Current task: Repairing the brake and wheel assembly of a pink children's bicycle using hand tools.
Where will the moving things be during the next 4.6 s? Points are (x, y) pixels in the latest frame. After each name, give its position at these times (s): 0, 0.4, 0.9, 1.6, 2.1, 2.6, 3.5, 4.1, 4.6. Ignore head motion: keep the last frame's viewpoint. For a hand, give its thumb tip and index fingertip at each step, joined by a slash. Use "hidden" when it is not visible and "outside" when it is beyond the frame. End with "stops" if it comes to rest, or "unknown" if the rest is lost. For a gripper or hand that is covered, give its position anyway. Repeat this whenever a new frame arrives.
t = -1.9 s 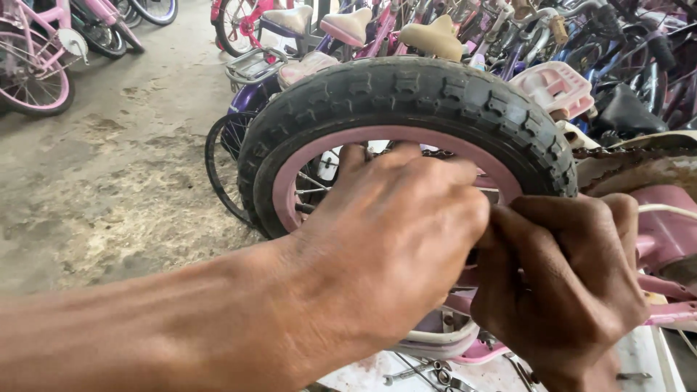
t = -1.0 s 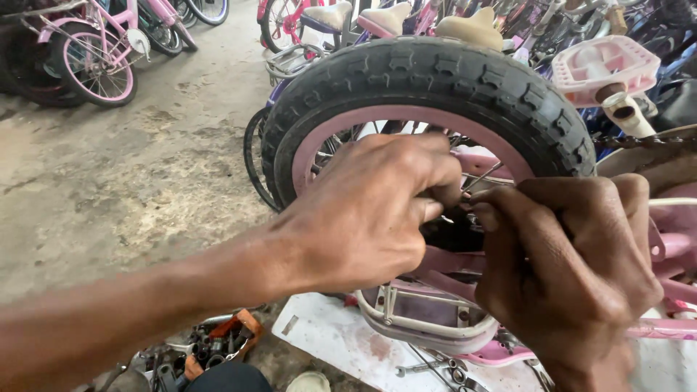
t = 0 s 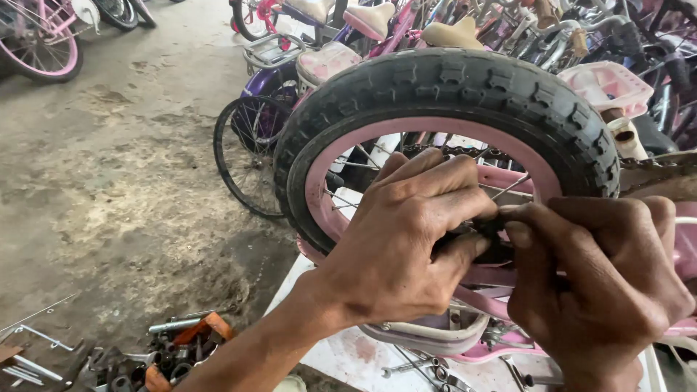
brake cable with coil spring: hidden (501, 225) (479, 207) (479, 208) (478, 211) (471, 215) (475, 216) stops
small metal nut: hidden hidden hidden hidden (455, 222) (461, 235) (466, 237) stops
left hand: (480, 250)/(479, 229) (455, 242)/(462, 221) (425, 229)/(451, 204) (416, 229)/(434, 211) (424, 260)/(436, 211) (424, 269)/(446, 201) (433, 284)/(453, 204) stops
right hand: (527, 220)/(529, 207) (554, 219)/(550, 205) unknown

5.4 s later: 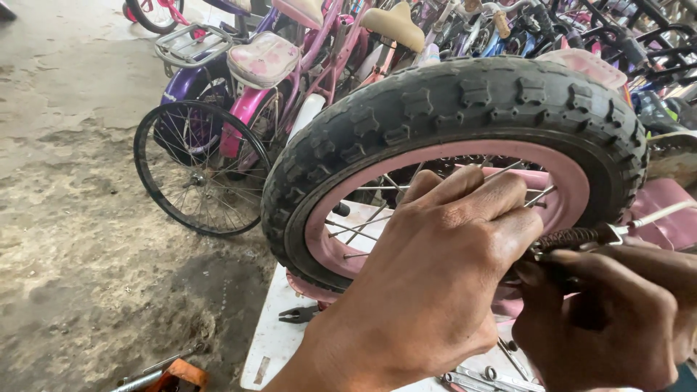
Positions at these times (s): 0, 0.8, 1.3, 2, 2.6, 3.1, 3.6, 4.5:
brake cable with coil spring: (568, 236) (573, 239) (568, 240) (562, 238) (571, 221) hidden hidden (566, 237)
small metal nut: (536, 254) hidden hidden (525, 245) (519, 247) stops
left hand: (512, 308)/(538, 224) (487, 280)/(531, 227) (498, 292)/(530, 232) (491, 284)/(533, 227) (508, 262)/(533, 245) (525, 293)/(557, 281) (476, 282)/(514, 264) (527, 271)/(545, 251)
right hand: (526, 271)/(550, 260) (536, 257)/(560, 265) (535, 262)/(575, 271) (542, 271)/(563, 255) (533, 291)/(570, 274) unknown

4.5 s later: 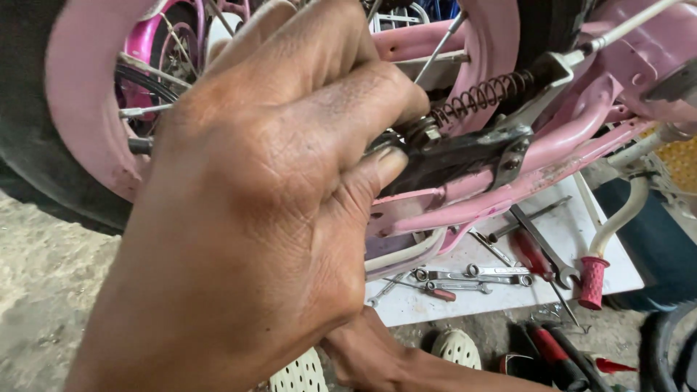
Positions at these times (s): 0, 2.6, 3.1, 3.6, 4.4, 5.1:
red-handled pliers: hidden hidden hidden (269, 331) (295, 313) (305, 233)
steel ring spanner: (446, 275) (472, 266) (439, 280) (541, 296) (485, 255) (499, 259)
brake cable with coil spring: (477, 98) (469, 103) (469, 103) (469, 103) (521, 62) (533, 50)
right hand: (324, 347)/(314, 332) (469, 302)/(454, 283) (466, 294)/(461, 275) (524, 271)/(513, 263) (394, 127)/(397, 73) (412, 103)/(417, 32)

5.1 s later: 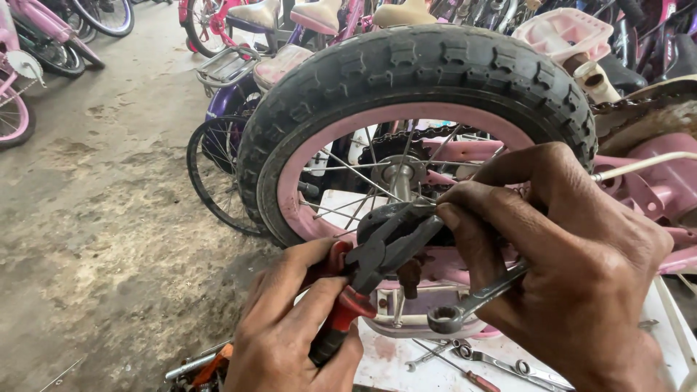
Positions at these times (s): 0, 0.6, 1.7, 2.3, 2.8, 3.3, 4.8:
red-handled pliers: (368, 270) (369, 271) (374, 266) (413, 235) (412, 237) (408, 236) (382, 240)
steel ring spanner: (490, 292) (493, 292) (609, 312) (596, 301) (594, 305) (615, 316) (589, 260)
brake cable with coil spring: (518, 191) (520, 189) (504, 196) (519, 194) (514, 196) (510, 194) (470, 196)
left hand: (347, 332)/(347, 284) (349, 325)/(360, 281) (369, 298)/(357, 270) (398, 299)/(391, 274) (404, 307)/(407, 274) (391, 306)/(393, 270) (367, 309)/(365, 272)
right hand: (453, 205)/(458, 180) (457, 205)/(459, 180) (574, 230)/(564, 217) (597, 217)/(584, 224) (592, 221)/(581, 222) (587, 226)/(589, 221) (654, 255)/(643, 231)

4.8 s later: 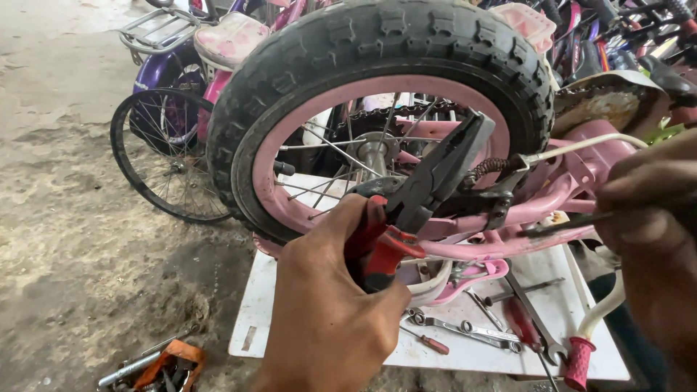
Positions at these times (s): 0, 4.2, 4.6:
red-handled pliers: (408, 209) (428, 204) (425, 202)
steel ring spanner: (577, 223) (525, 165) (529, 200)
brake cable with coil spring: (490, 167) (506, 162) (498, 163)
left hand: (397, 276)/(391, 241) (408, 270)/(402, 233) (406, 265)/(403, 232)
right hand: (633, 214)/(620, 196) (557, 156)/(534, 133) (543, 213)/(553, 210)

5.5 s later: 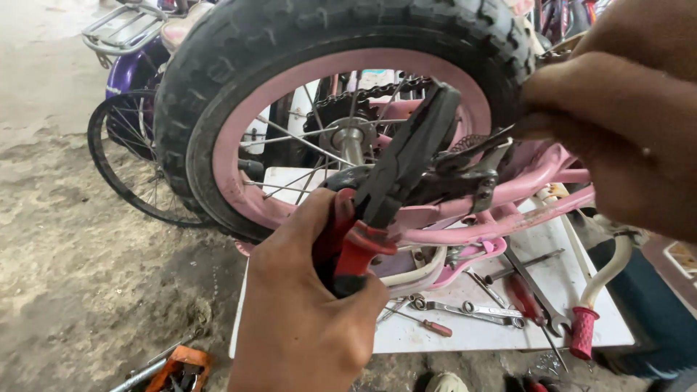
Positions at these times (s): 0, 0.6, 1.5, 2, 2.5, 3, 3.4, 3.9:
red-handled pliers: (379, 198) (371, 214) (378, 218) (380, 214) (385, 209) (389, 206) (346, 215) (369, 385)
steel ring spanner: (490, 178) (486, 169) (491, 172) (513, 137) (507, 150) (505, 180) (501, 190) (495, 285)
brake cable with coil spring: (469, 143) (454, 155) (469, 154) (475, 154) (481, 152) (483, 152) (460, 143) (460, 143)
left hand: (369, 274)/(367, 239) (369, 293)/(372, 246) (367, 290)/(360, 255) (367, 284)/(362, 241) (367, 283)/(369, 244) (367, 280)/(374, 237) (336, 286)/(327, 247) outside/(349, 377)

